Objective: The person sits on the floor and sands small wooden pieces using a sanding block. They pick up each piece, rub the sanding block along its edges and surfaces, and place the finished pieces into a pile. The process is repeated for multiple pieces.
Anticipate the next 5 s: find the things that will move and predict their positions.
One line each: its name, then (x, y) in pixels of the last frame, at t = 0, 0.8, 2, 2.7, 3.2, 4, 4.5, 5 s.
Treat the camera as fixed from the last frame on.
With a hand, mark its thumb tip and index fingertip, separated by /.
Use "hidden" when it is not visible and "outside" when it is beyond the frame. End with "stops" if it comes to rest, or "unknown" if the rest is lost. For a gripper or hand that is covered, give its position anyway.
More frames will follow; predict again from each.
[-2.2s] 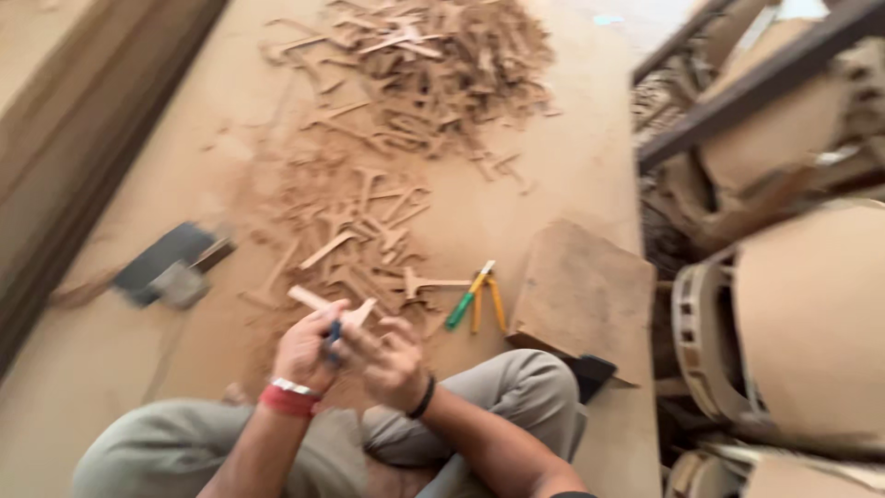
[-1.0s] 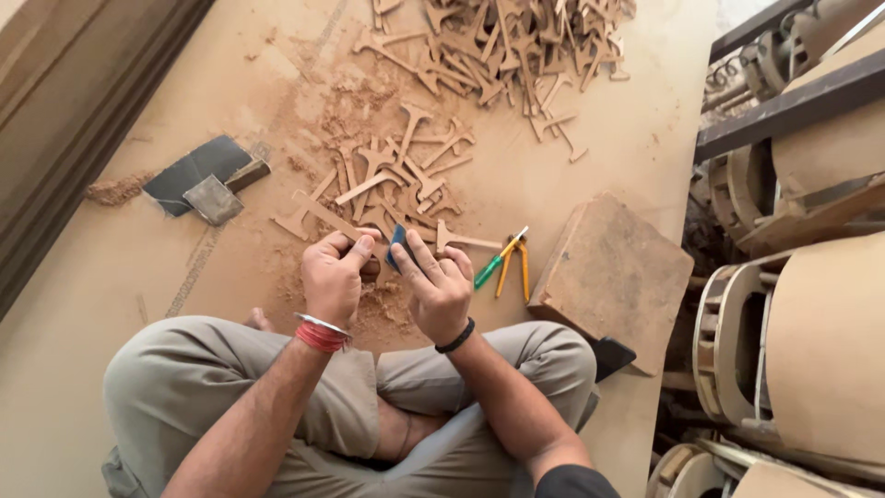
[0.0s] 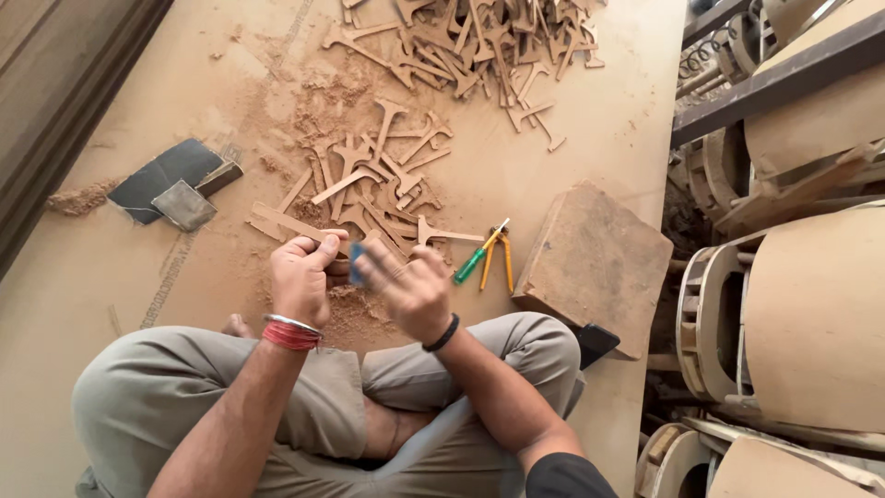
small blue sanding block: (357, 263) (407, 232) (406, 233) (426, 198) (389, 231) (395, 218) stops
T-shaped wooden piece: (304, 231) (345, 217) (375, 216) (384, 237) (392, 250) (379, 258) (385, 250) (383, 238)
left hand: (332, 237)/(341, 238) (368, 266)/(375, 243) (353, 260)/(354, 241) (360, 263)/(353, 259) (367, 279)/(366, 271) (354, 260)/(344, 255) (368, 255)/(371, 247) (362, 258)/(362, 254)
right hand: (384, 269)/(363, 254) (417, 249)/(406, 219) (417, 262)/(403, 244) (426, 243)/(414, 207) (409, 258)/(389, 235) (405, 243)/(397, 219) (408, 257)/(390, 229) (405, 250)/(391, 221)

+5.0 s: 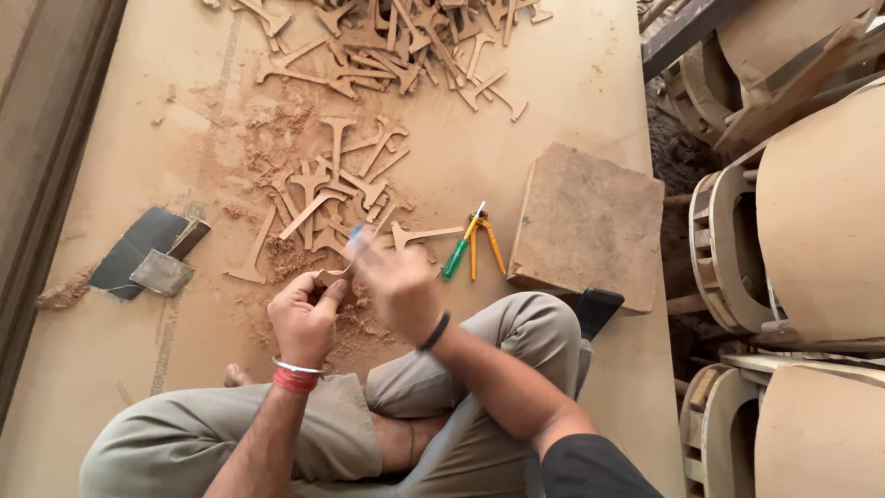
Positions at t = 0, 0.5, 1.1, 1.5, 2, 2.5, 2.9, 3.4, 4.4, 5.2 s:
small blue sanding block: (355, 238) (340, 250) (401, 204) (316, 297) (320, 281) (337, 244) (341, 250) (315, 296) (336, 238) (394, 251)
T-shaped wooden piece: (357, 256) (360, 247) (330, 266) (280, 269) (271, 271) (274, 268) (287, 262) (292, 270) (351, 271) hidden
left hand: (340, 281)/(340, 277) (327, 288)/(333, 284) (364, 311)/(362, 274) (313, 267)/(318, 260) (308, 264)/(316, 262) (316, 265)/(326, 259) (322, 267)/(325, 264) (306, 267)/(319, 260) (371, 283)/(378, 288) outside
right hand: (376, 264)/(352, 240) (369, 269)/(345, 249) (419, 228)/(402, 200) (344, 311)/(318, 296) (350, 294)/(323, 283) (354, 271)/(336, 252) (364, 273)/(341, 253) (345, 307)/(312, 292) (358, 255)/(319, 249) (399, 255)/(384, 237)

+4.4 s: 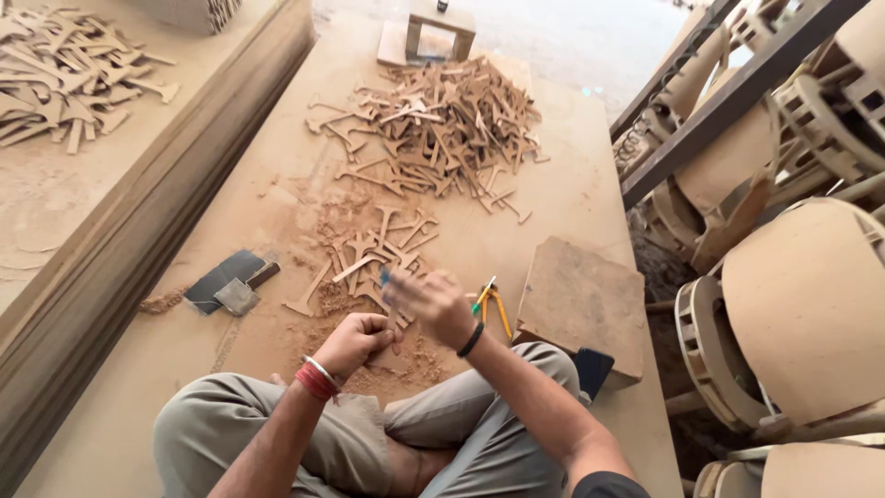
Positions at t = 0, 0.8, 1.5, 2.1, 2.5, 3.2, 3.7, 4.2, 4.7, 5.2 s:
small blue sanding block: (386, 279) (422, 309) (433, 304) (433, 306) (439, 297) (369, 299) (397, 285) (380, 297) (372, 299) (390, 284)
T-shaped wooden piece: hidden hidden hidden (383, 301) (375, 305) (358, 313) (381, 318) (373, 312) (389, 303) (385, 316)
left hand: (401, 329)/(407, 336) (84, 149)/(64, 147) (403, 286)/(402, 288) (413, 328)/(410, 307) (410, 288)/(397, 280) (357, 286)/(372, 283) (353, 309)/(369, 308) (358, 304)/(367, 295) (354, 316)/(364, 308) (363, 319)/(370, 309)
right hand: (399, 297)/(373, 285) (426, 312)/(416, 298) (444, 310)/(429, 288) (437, 308)/(426, 287) (443, 299)/(433, 281) (385, 307)/(378, 274) (402, 311)/(397, 276) (390, 321)/(380, 293) (385, 315)/(371, 292) (393, 307)/(382, 285)

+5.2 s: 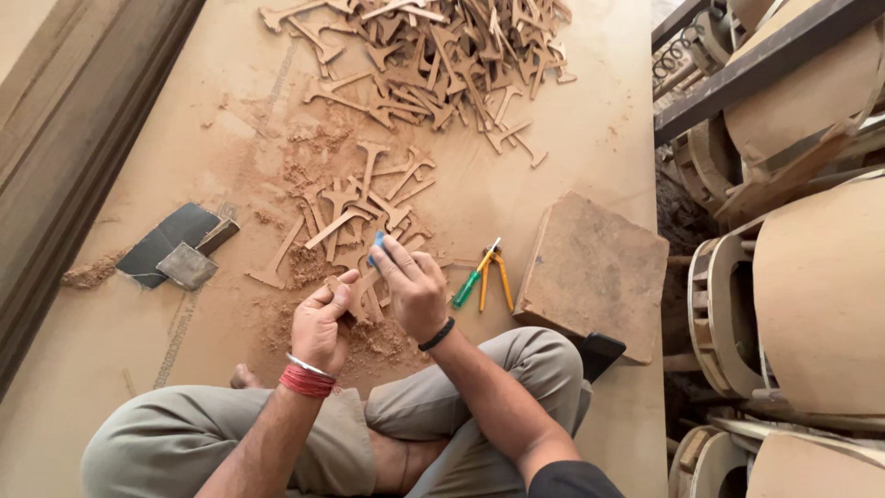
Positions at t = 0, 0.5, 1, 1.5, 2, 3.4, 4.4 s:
small blue sanding block: (378, 246) (385, 245) (402, 231) (370, 262) (417, 222) (408, 227) (364, 273)
T-shaped wooden piece: (372, 275) (386, 269) (379, 264) (381, 271) (385, 274) (382, 279) (390, 265)
left hand: (345, 281)/(354, 266) (366, 285)/(367, 271) (365, 284)/(372, 289) (363, 287)/(373, 296) (361, 288)/(371, 297) (357, 300)/(367, 296) (353, 292)/(359, 305)
right hand: (381, 274)/(368, 250) (402, 264)/(384, 238) (406, 271)/(388, 234) (397, 281)/(379, 251) (413, 272)/(404, 238) (420, 263)/(402, 235) (394, 279)/(375, 258)

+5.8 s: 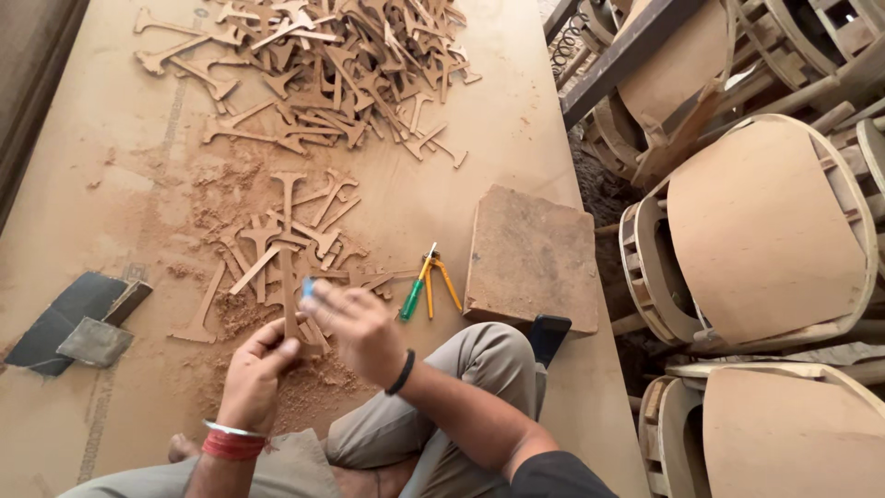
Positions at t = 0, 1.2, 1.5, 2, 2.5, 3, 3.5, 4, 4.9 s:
small blue sanding block: (308, 290) (291, 287) (294, 286) (274, 347) (297, 292) (303, 311) (277, 327) (277, 322) (285, 310)
T-shaped wooden piece: (289, 300) (236, 320) (232, 322) (236, 324) (229, 324) (235, 318) (228, 327) (230, 328) (236, 308)
left hand: (295, 341)/(300, 318) (264, 308)/(277, 295) (259, 311)/(271, 297) (260, 319)/(273, 311) (257, 311)/(270, 303) (274, 310)/(269, 304) (260, 317)/(263, 304) stops
right hand: (333, 308)/(306, 290) (310, 329)/(287, 307) (306, 334)/(290, 311) (306, 345)/(281, 334) (318, 338)/(294, 318) (323, 327)/(296, 300) (302, 342)/(278, 328) (305, 339)/(280, 327) (306, 348)/(284, 324)

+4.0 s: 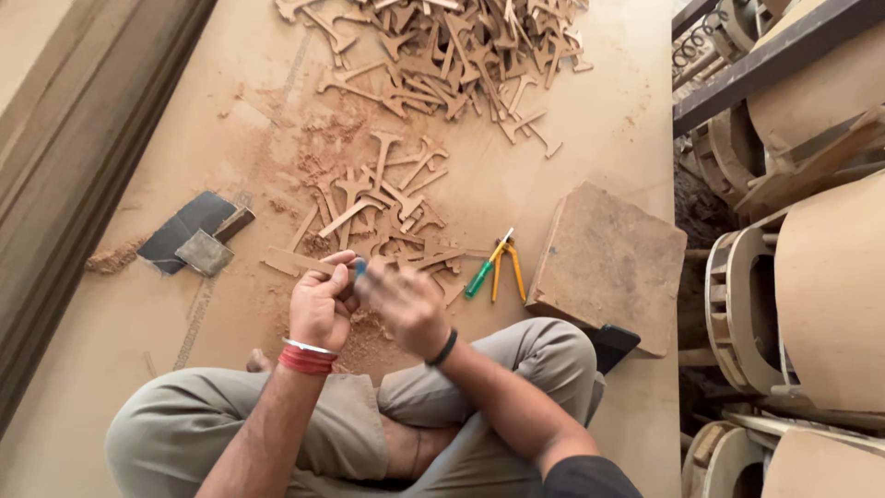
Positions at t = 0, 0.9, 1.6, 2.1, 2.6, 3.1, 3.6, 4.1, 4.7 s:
small blue sanding block: (359, 271) (368, 261) (365, 269) (384, 257) (419, 215) (380, 255) (368, 260) (370, 246) (347, 289)
T-shaped wooden piece: (315, 267) (324, 250) (322, 269) (345, 247) (399, 270) (370, 273) (384, 254) (314, 261) (331, 264)
left hand: (342, 259)/(350, 247) (345, 260)/(351, 250) (333, 253)/(348, 250) (375, 285)/(373, 256) (375, 307)/(385, 284) (374, 299)/(363, 266) (397, 320)/(395, 285) (345, 248)/(343, 248) (338, 244)/(344, 248)
right hand: (380, 293)/(362, 276) (380, 301)/(366, 274) (381, 300)/(361, 281) (407, 274)/(387, 252) (424, 252)/(406, 232) (404, 270)/(384, 254) (384, 278)/(363, 260) (376, 295)/(360, 264) (375, 298)/(356, 281)

